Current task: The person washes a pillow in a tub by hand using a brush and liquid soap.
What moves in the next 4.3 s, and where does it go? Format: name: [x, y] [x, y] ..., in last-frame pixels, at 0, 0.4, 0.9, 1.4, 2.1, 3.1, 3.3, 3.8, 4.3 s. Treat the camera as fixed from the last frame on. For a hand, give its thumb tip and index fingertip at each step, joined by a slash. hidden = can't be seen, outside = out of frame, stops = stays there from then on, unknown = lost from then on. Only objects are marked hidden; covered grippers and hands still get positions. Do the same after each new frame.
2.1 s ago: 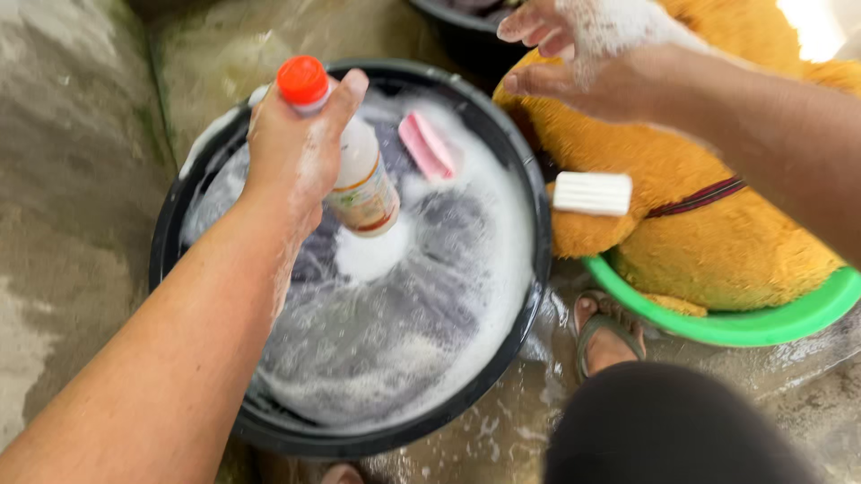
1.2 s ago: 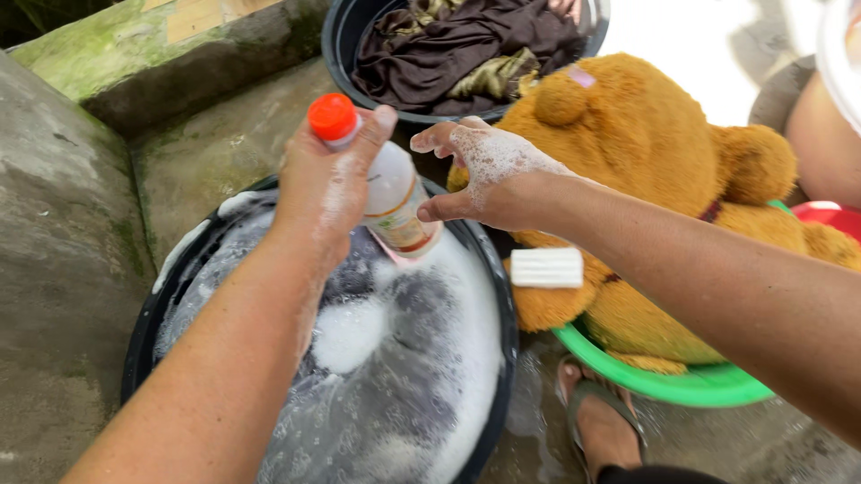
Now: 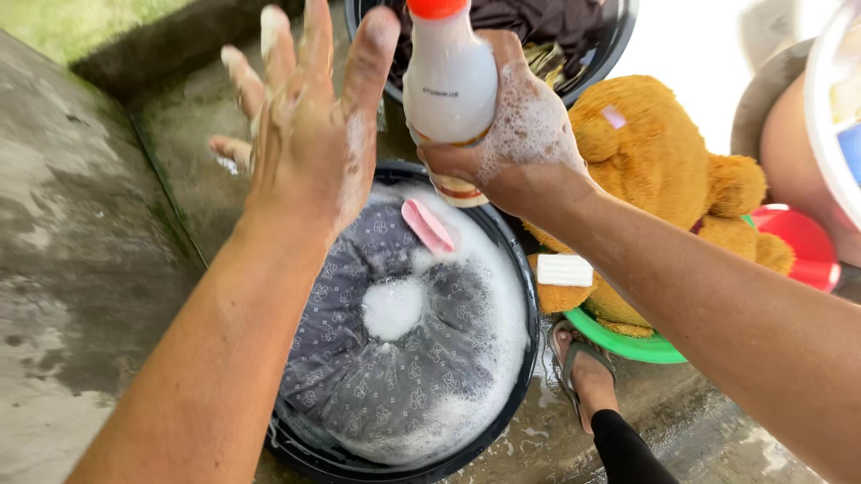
white bottle with red cap: [449, 94] [589, 165] [689, 218] [535, 178] [487, 170] [447, 315] [456, 344] [444, 328] [417, 325]
white ridged soap bar: [564, 270] [564, 270] [564, 270] [564, 270] [564, 270] [564, 270] [545, 263] [544, 217] [619, 140]
left hand: [387, 44]/outside [411, 210]/[335, 136] [469, 293]/[388, 203] [469, 155]/[397, 110] [435, 199]/[372, 151] [454, 297]/[416, 305] [459, 309]/[423, 316] [439, 293]/[406, 305] [413, 291]/[377, 300]
right hand: [425, 158]/[467, 29] [534, 224]/[623, 84] [610, 278]/[728, 132] [498, 229]/[544, 122] [461, 209]/[496, 139] [463, 336]/[442, 263] [540, 265]/[523, 235] [540, 249]/[535, 213] [554, 205]/[550, 168]

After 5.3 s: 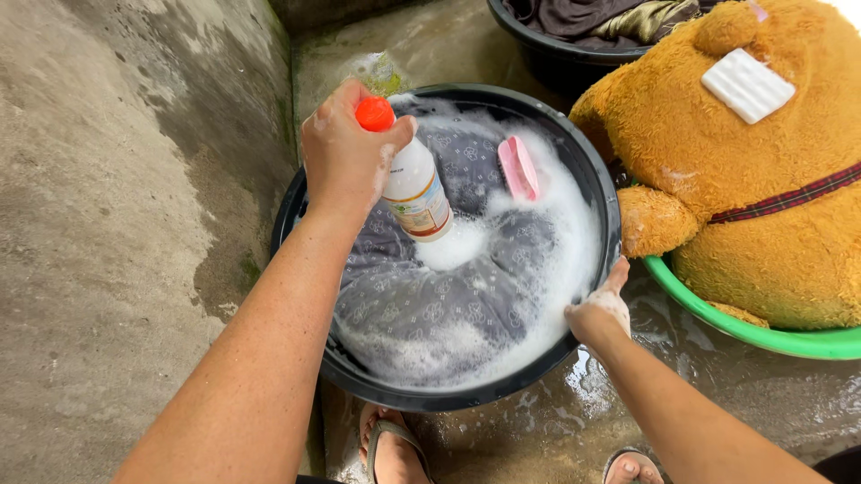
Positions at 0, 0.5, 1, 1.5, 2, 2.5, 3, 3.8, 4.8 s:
white bottle with red cap: [408, 176] [385, 191] [410, 193] [456, 108] [511, 1] [516, 68] [551, 118] [511, 116] [511, 116]
black wash tub with suds: [444, 247] [468, 278] [499, 274] stops
pink scrub brush: [519, 168] [519, 168] [519, 168] [519, 168] [519, 168] [519, 168] [519, 168] [484, 181] [326, 241]
left hand: [413, 121]/[373, 119] [393, 135]/[358, 132] [439, 111]/[392, 102] [315, 35]/[365, 29] [386, 223]/[341, 232] [461, 212]/[444, 176] [408, 244]/[356, 220] [360, 309]/[314, 297] [378, 286]/[357, 277]
right hand: [571, 309]/[633, 261] [597, 334]/[663, 284] [451, 239]/[469, 122] [453, 161]/[492, 57] [510, 50]/outside [516, 95]/[546, 48] [560, 142]/[576, 125] [496, 210]/[517, 218] [366, 241]/[366, 217]

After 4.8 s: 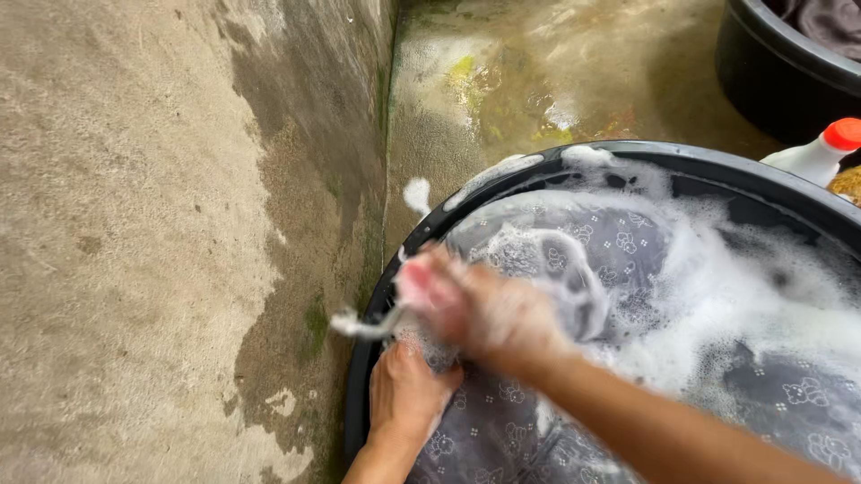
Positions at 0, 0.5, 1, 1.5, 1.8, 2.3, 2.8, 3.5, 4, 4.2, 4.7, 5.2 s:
pink scrub brush: [430, 289] [474, 225] [542, 220] [587, 229] [487, 266] [527, 252] [573, 245] [518, 249] [481, 252] [619, 202] [632, 206] [599, 221]
left hand: [462, 354]/[429, 326] [461, 363]/[422, 322] [461, 370]/[417, 330] [450, 355]/[398, 327] [457, 352]/[408, 322] [443, 331]/[407, 311] [448, 309]/[417, 304] [475, 314]/[407, 274] [473, 353]/[446, 300] [483, 365]/[463, 315] [478, 362]/[451, 313] [472, 354]/[438, 310]
right hand: [463, 282]/[466, 243] [479, 236]/[488, 224] [541, 242]/[538, 222] [582, 246]/[578, 225] [483, 285]/[519, 267] [497, 287]/[538, 255] [540, 267]/[562, 263] [596, 332]/[645, 294] [486, 246]/[505, 214] [583, 195]/[632, 187] [588, 230]/[628, 208] [560, 235]/[560, 199]

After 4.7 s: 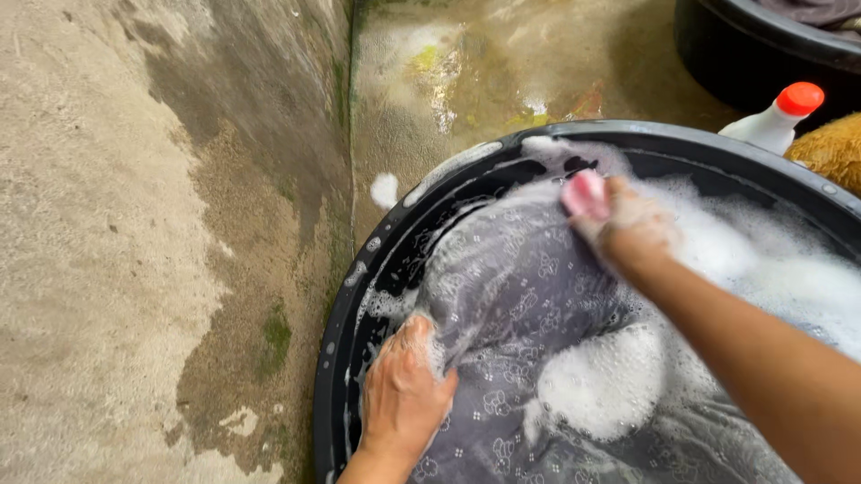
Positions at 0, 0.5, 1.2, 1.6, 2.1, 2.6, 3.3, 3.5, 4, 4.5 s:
pink scrub brush: [589, 199] [551, 215] [517, 247] [506, 214] [536, 248] [490, 263] [559, 372] [473, 352] [585, 345] [420, 284]
gray patterned round pillow: [592, 366] [591, 374] [584, 380] [590, 374] [590, 368] [596, 364] [586, 383] [600, 379] [586, 376] [592, 367]
left hand: [449, 368]/[419, 319] [443, 360]/[406, 317] [451, 359]/[392, 307] [442, 348]/[384, 297] [421, 341]/[382, 310] [415, 328]/[378, 299] [475, 307]/[422, 239] [434, 323]/[414, 259] [429, 349]/[364, 347] [420, 381]/[400, 353]
right hand: [556, 224]/[594, 199] [527, 231]/[525, 194] [488, 271]/[517, 233] [484, 241]/[503, 191] [517, 280]/[552, 230] [483, 293]/[509, 245] [554, 346]/[571, 321] [448, 385]/[476, 344] [595, 361]/[603, 358] [429, 322]/[454, 264]

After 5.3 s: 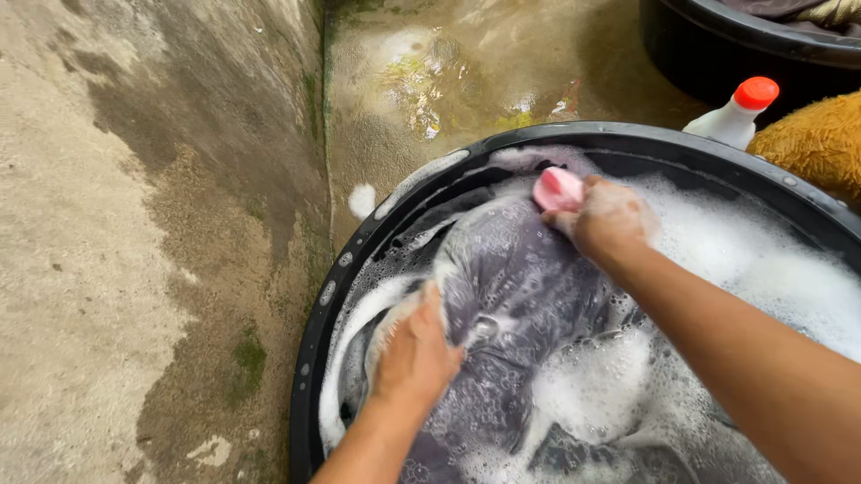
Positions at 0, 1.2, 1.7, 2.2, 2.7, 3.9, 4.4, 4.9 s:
pink scrub brush: [561, 192] [604, 208] [614, 245] [536, 258] [451, 273] [449, 278] [454, 277] [469, 286]
gray patterned round pillow: [579, 366] [587, 366] [585, 368] [593, 375] [584, 366] [604, 356] stops
left hand: [457, 349]/[423, 281] [444, 388]/[399, 318] [418, 377]/[368, 323] [502, 337]/[455, 231] [426, 333]/[411, 299] [491, 328]/[461, 297] [482, 376]/[451, 329] [479, 393]/[436, 326]
right hand: [527, 219]/[567, 186] [571, 226]/[607, 224] [590, 262]/[625, 239] [591, 370]/[617, 346] [490, 298]/[474, 238] [442, 303]/[485, 245] [458, 297]/[493, 268] [458, 312]/[486, 274]

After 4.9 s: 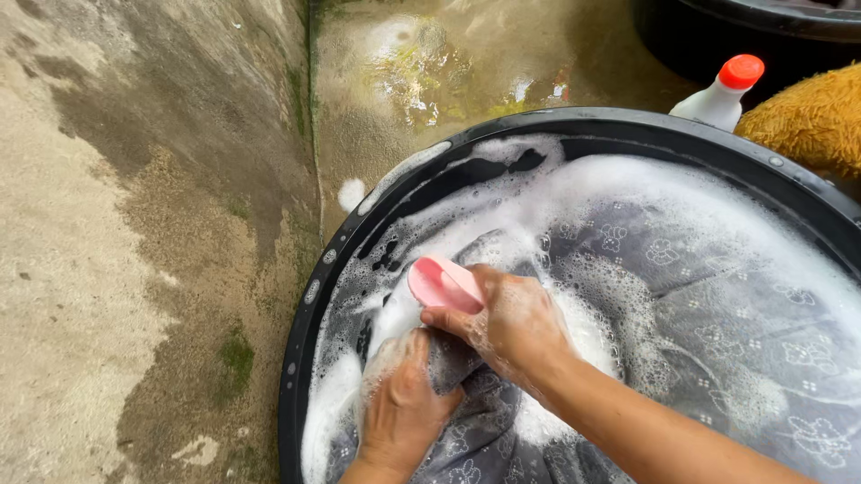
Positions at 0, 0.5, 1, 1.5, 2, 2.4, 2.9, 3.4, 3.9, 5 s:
pink scrub brush: [447, 286] [539, 311] [434, 314] [517, 365] [620, 379] [704, 373] [698, 427] outside [780, 92] [588, 106]
gray patterned round pillow: [579, 352] [569, 363] [564, 365] [562, 357] [594, 372] [564, 383] [553, 407] outside [469, 377] [496, 334]
left hand: [462, 392]/[418, 328] [412, 364]/[379, 333] [406, 375]/[386, 335] [446, 404]/[438, 343] outside/[501, 398] outside outside outside [393, 274]/[391, 262] [427, 421]/[326, 336]
right hand: [435, 313]/[464, 272] [545, 307]/[550, 309] [458, 318]/[453, 304] [520, 410]/[531, 403] [631, 394]/[642, 365] [788, 455]/[708, 426] outside/[714, 449] outside [752, 268]/[763, 172] [570, 247]/[580, 170]

